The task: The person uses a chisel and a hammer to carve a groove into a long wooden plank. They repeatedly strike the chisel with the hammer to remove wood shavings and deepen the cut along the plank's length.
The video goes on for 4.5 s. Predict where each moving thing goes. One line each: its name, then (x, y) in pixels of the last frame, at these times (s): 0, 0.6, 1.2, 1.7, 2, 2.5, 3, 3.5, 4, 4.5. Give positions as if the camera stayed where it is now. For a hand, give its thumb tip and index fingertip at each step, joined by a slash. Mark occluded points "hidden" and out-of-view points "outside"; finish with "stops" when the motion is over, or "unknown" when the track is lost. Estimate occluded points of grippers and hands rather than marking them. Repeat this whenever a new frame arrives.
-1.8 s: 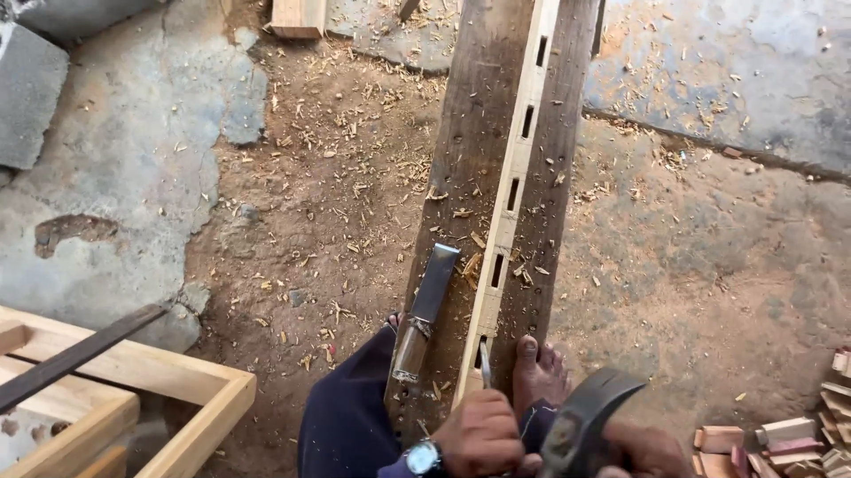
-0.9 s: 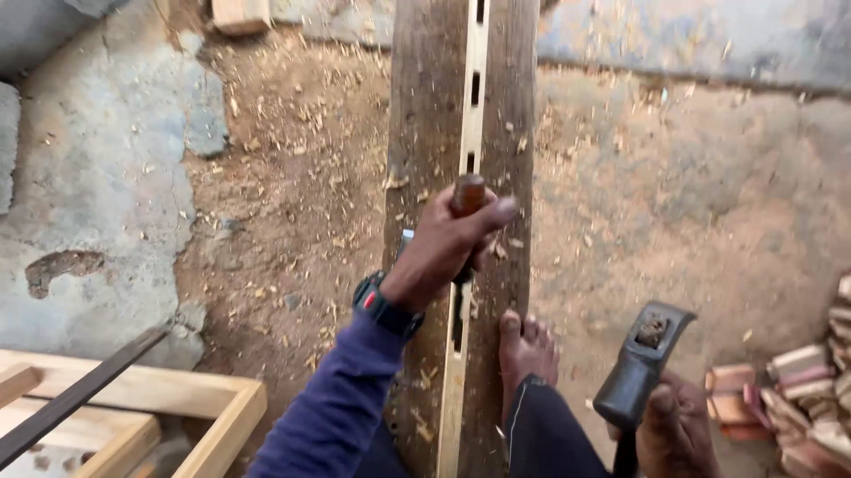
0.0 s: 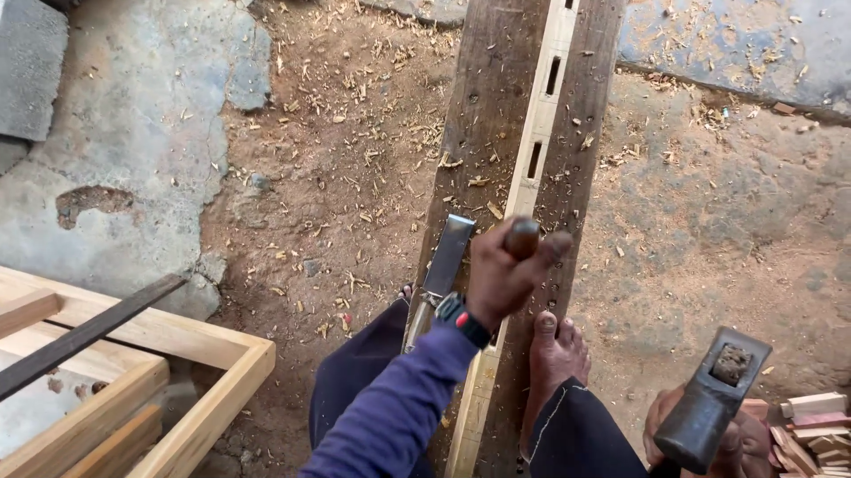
claw hammer: (693, 428) (698, 432) (682, 430) (668, 414) (662, 416) (660, 415) (668, 419) (664, 407) (646, 406) (642, 400)
narrow chisel with amber handle: (516, 255) (519, 329) (513, 242) (505, 323) (510, 248) (540, 248) (519, 264) (514, 249) (529, 245) (523, 249)
left hand: (572, 253)/(540, 260) (573, 342)/(540, 327) (552, 222)/(536, 233) (551, 344)/(531, 329) (554, 235)/(534, 238) (582, 229)/(562, 251) (569, 251)/(536, 261) (555, 234)/(538, 240) (573, 215)/(546, 240) (571, 236)/(550, 245)

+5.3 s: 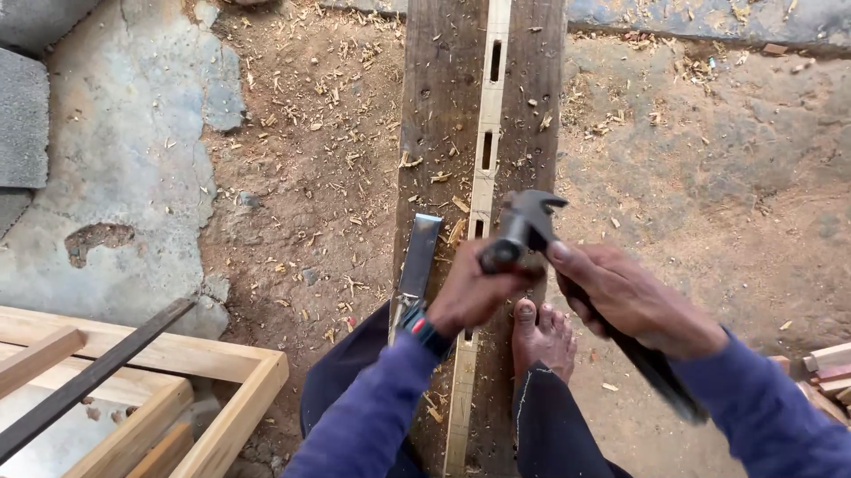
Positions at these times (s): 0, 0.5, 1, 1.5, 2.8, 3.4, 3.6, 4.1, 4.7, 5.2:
claw hammer: (585, 295) (640, 342) (637, 384) (548, 397) (596, 247) (582, 313) (574, 327) (517, 356) (568, 311) (570, 239)
narrow chisel with amber handle: (489, 266) (465, 275) (502, 361) (487, 356) (485, 239) (453, 316) (445, 326) (466, 298) (489, 267) (477, 239)
left hand: (530, 260)/(519, 260) (512, 271)/(488, 283) (548, 359)/(516, 359) (525, 356)/(510, 349) (524, 231)/(512, 234) (500, 316)/(481, 321) (491, 323)/(476, 328) (508, 347)/(510, 317) (529, 279)/(510, 268) (518, 234)/(502, 231)
right hand: (558, 253)/(568, 299) (673, 337)/(621, 354) (665, 402)/(624, 386) (556, 422)/(555, 389) (592, 227)/(589, 266) (589, 322)/(588, 349) (583, 332)/(575, 349) (517, 389)/(548, 356) (560, 339)/(573, 349) (556, 223)/(579, 264)

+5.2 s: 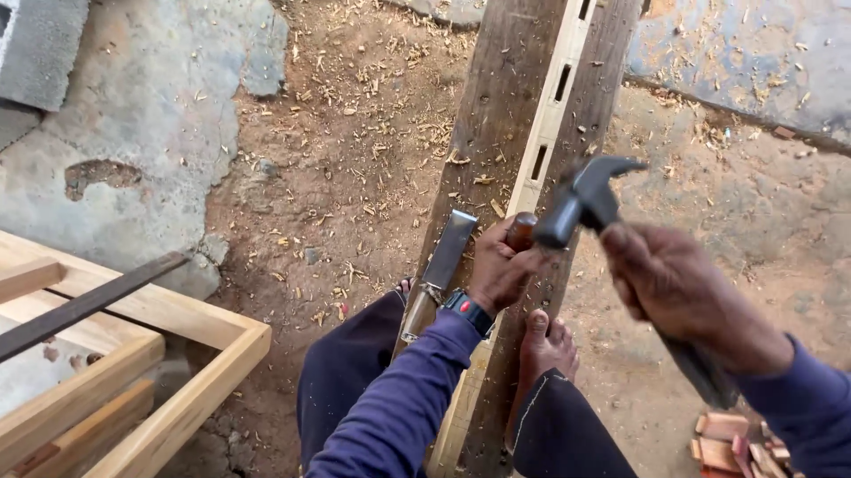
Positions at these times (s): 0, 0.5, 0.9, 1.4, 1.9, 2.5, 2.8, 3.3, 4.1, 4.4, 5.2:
claw hammer: (622, 259) (624, 208) (614, 287) (684, 328) (673, 346) (665, 285) (664, 297) (641, 322) (662, 348) (651, 325) (674, 322)
narrow chisel with amber handle: (516, 246) (516, 247) (512, 296) (518, 258) (518, 254) (537, 284) (546, 299) (562, 252) (549, 315) (544, 248) (530, 240)
left hand: (559, 248)/(542, 242) (555, 240)/(538, 244) (562, 297)/(528, 306) (561, 259)/(534, 266) (568, 253)/(540, 263) (605, 271)/(597, 256) (591, 314)/(581, 295) (597, 271)/(585, 257) (576, 344)/(579, 314) (576, 261)/(564, 259) (571, 235)/(551, 242)
right hand: (615, 240)/(623, 285) (587, 188)/(603, 225) (585, 234)/(599, 286) (698, 294)/(667, 337) (693, 318)/(647, 353) (654, 273)/(622, 300) (649, 303)/(635, 336) (625, 340)/(629, 361) (637, 365)/(637, 369) (633, 343)/(639, 362) (664, 349)/(647, 372)

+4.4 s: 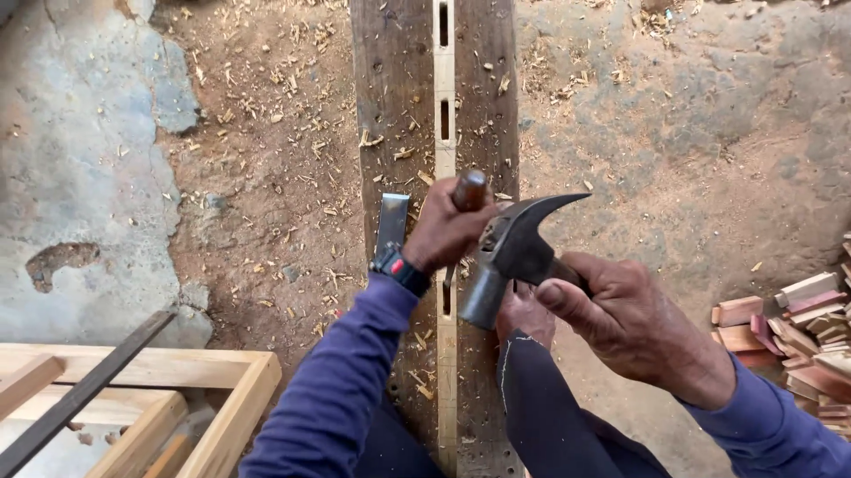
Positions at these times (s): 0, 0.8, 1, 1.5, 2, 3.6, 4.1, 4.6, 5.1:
claw hammer: (548, 272) (578, 257) (583, 259) (573, 272) (574, 266) (476, 162) stops
narrow chisel with amber handle: (463, 212) (449, 208) (447, 205) (441, 212) (446, 235) (467, 290) (452, 283) (463, 269) (456, 283)
left hand: (499, 216)/(486, 218) (486, 191)/(471, 204) (490, 188)/(465, 212) (482, 189)/(464, 208) (490, 238)/(468, 239) (471, 361)/(447, 316) (465, 320)/(447, 282) unknown
right hand: (544, 293)/(567, 305) (581, 287)/(584, 310) (591, 282)/(589, 309) (586, 280)/(582, 301) (563, 227)/(562, 252) (461, 270)/(447, 292) (451, 259)/(444, 281) (461, 262)/(448, 275) (453, 263)/(451, 285)

